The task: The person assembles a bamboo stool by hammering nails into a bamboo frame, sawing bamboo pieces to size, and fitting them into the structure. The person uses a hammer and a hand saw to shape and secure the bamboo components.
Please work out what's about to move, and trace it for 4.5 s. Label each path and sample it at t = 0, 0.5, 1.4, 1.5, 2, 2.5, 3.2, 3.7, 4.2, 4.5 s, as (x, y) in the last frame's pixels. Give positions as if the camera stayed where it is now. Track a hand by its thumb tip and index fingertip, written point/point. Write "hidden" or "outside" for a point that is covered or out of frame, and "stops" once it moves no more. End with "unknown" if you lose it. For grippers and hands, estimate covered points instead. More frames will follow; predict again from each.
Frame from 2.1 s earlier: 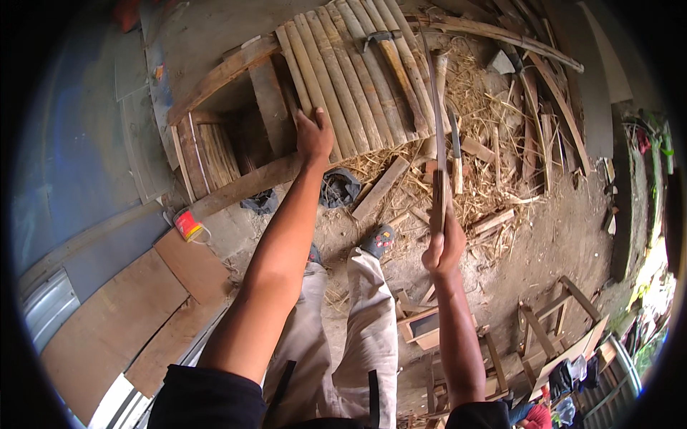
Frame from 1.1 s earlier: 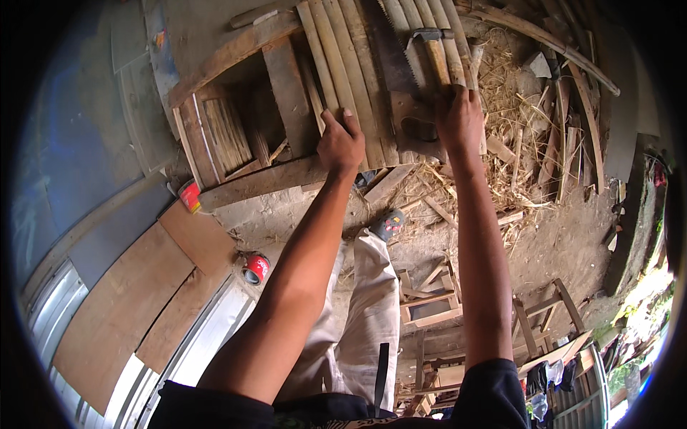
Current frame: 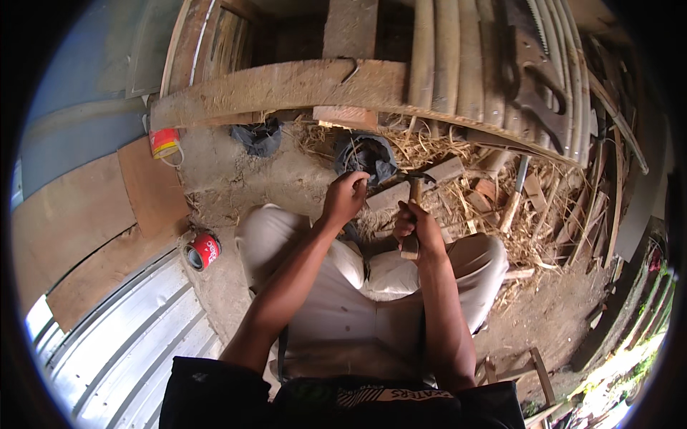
claw hammer with wooden handle: (414, 204) (411, 172) (428, 197) (429, 197) (435, 229) (435, 221) (480, 108) (506, 93) (507, 104) (500, 101)
left hand: (365, 179)/(367, 173) (370, 160)/(372, 154) (386, 191)/(388, 171) (390, 175)/(397, 147) (424, 71)/(422, 64) (428, 75)/(425, 62) (428, 80)/(422, 67) (426, 81)/(421, 68) (420, 71)/(423, 62) (421, 11)/(412, 15)
right hand: (409, 201)/(403, 205) (407, 165)/(404, 170) (421, 202)/(410, 200) (421, 210)/(410, 204) (405, 251)/(407, 234) (406, 247)/(411, 224) (480, 175)/(489, 168) (493, 178)/(502, 174) (499, 183)/(506, 184) (499, 182)/(503, 183)

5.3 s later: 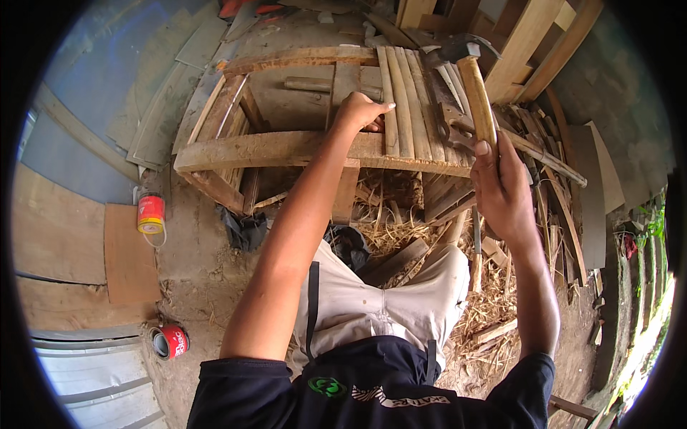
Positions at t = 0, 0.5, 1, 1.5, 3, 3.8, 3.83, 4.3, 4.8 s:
claw hammer with wooden handle: (479, 105) (484, 97) (476, 112) (447, 136) (464, 163) (431, 160) (419, 171) (426, 174) (435, 166)
right hand: (478, 152)/(474, 164) (471, 143)/(465, 153) (460, 160)/(459, 165) (448, 164)/(444, 172) (474, 187)/(456, 217) (441, 199)/(431, 224) (433, 202)/(425, 228) (456, 198)/(444, 224) (462, 187)/(448, 217)

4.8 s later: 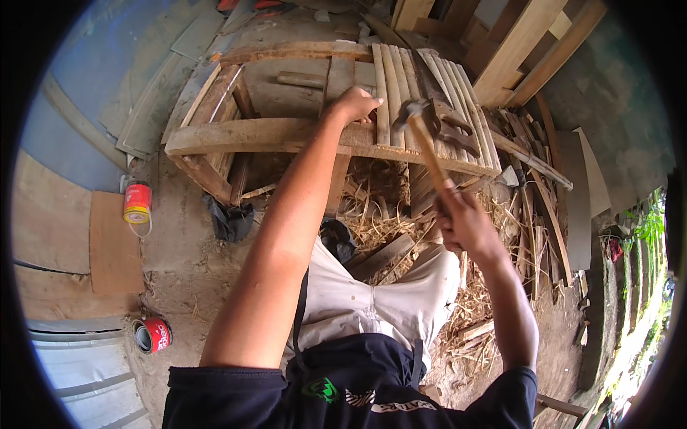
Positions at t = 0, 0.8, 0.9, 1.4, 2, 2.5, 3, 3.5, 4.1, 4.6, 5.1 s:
claw hammer with wooden handle: (427, 153) (483, 134) (431, 163) (436, 158) (474, 128) (404, 151) (413, 161) (411, 255) (377, 241) stops
split bamboo piece: hidden hidden hidden hidden hidden hidden hidden (456, 213) (456, 213) (445, 198) (472, 209)
left hand: (384, 101)/(374, 107) (384, 102)/(374, 107) (383, 102)/(374, 107) (383, 102)/(372, 108) (378, 104)/(372, 110) (371, 93)/(372, 103) (381, 94)/(366, 112) (389, 102)/(364, 108) (388, 125)/(376, 103) (384, 121)/(378, 102) (390, 123)/(379, 98)
right hand: (453, 174)/(439, 204) (471, 174)/(447, 201) (456, 187)/(440, 218) (446, 191)/(435, 220) (468, 189)/(443, 211) (421, 195)/(417, 219) (425, 195)/(418, 217) (393, 261)/(377, 265) (423, 235)/(433, 233) (425, 246)/(437, 236) (462, 240)/(457, 241)

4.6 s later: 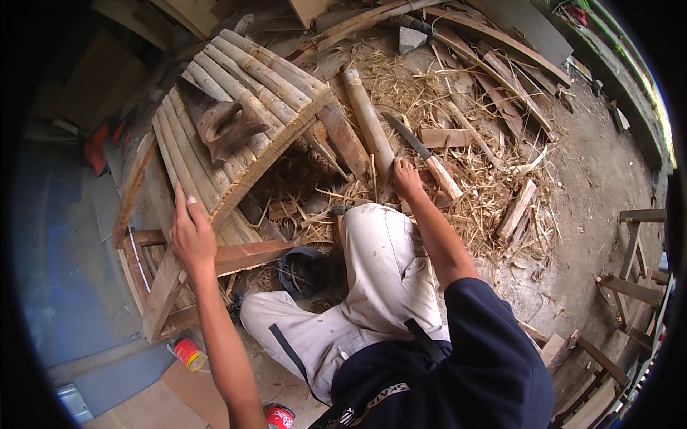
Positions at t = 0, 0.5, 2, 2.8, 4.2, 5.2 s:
split bamboo piece: (369, 123) (390, 120) (361, 147) hidden (96, 355) (99, 359)
machete with wooden handle: (419, 148) (419, 148) (452, 158) (298, 261) (196, 347) (195, 341)
left hand: (191, 199)/(179, 183) (193, 197)/(172, 186) (376, 150)/(368, 178) unknown
right hand: (395, 181)/(397, 162) (409, 160)/(407, 164) (449, 185)/(454, 200) (359, 420)/(387, 404) (211, 386)/(228, 374) (227, 387)/(229, 371)

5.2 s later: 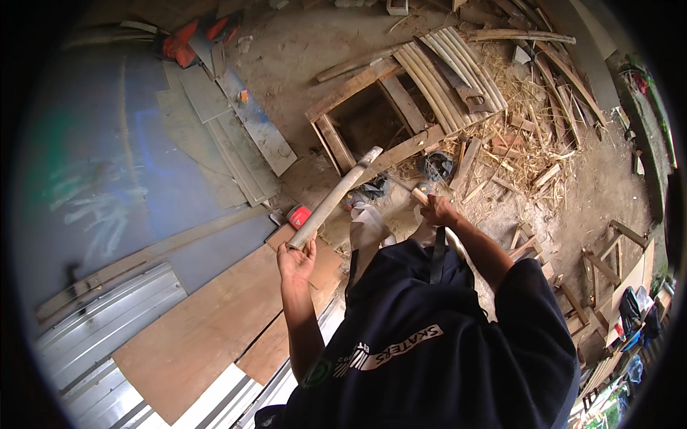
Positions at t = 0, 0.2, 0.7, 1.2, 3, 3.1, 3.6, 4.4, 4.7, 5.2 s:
split bamboo piece: (336, 196) (334, 200) (337, 202) (338, 202) (338, 202) (342, 203) (342, 183) (357, 155) (362, 151) (367, 154)
machete with wooden handle: (406, 187) (412, 183) (412, 184) (392, 193) (432, 167) (438, 160) (359, 123) (353, 129) (355, 126) (345, 115)
left hand: (284, 238)/(302, 227) (283, 243)/(302, 233) (283, 235)/(296, 236) (286, 234)/(294, 237) (307, 242)/(306, 237) (310, 240)/(308, 234) (307, 193)/(301, 184) (334, 141)/(325, 133) (340, 133)/(329, 120) (350, 132)/(336, 115)
right hand: (423, 213)/(425, 204) (419, 213)/(426, 205) (424, 204)/(431, 203) (420, 214)/(423, 209) (434, 195)/(441, 195) (443, 186)/(451, 183) (396, 183)/(403, 174) (381, 187)/(389, 164) (388, 183)/(397, 164) (374, 168)/(389, 153)

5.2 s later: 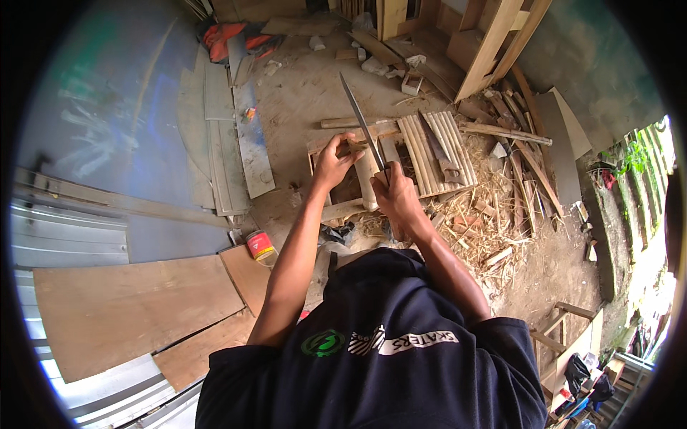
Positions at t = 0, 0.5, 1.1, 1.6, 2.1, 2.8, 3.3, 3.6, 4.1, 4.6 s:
split bamboo piece: (366, 175) (368, 174) (365, 170) (375, 177) (370, 169) (359, 155) (354, 152) (352, 152) (357, 156) (364, 161)
machete with wooden handle: (367, 133) (373, 132) (389, 134) (379, 137) (385, 126) (420, 149) (405, 149) (401, 149) (399, 148) (375, 132)
left hand: (361, 152)/(353, 137) (364, 149)/(356, 135) (354, 149)/(347, 135) (371, 153)/(366, 137) (356, 141)/(356, 129) (339, 117)/(338, 115) (332, 114)/(323, 118) (330, 116)/(322, 120) (338, 118)/(334, 119) (350, 125)/(345, 125)
right hand: (374, 180)/(388, 172) (379, 177)/(392, 165) (392, 186)/(403, 176) (390, 188)/(401, 179) (388, 181)/(399, 173) (410, 185)/(423, 178) (402, 185)/(414, 178) (400, 186)/(410, 179) (398, 188)/(408, 182) (379, 170)/(388, 167)

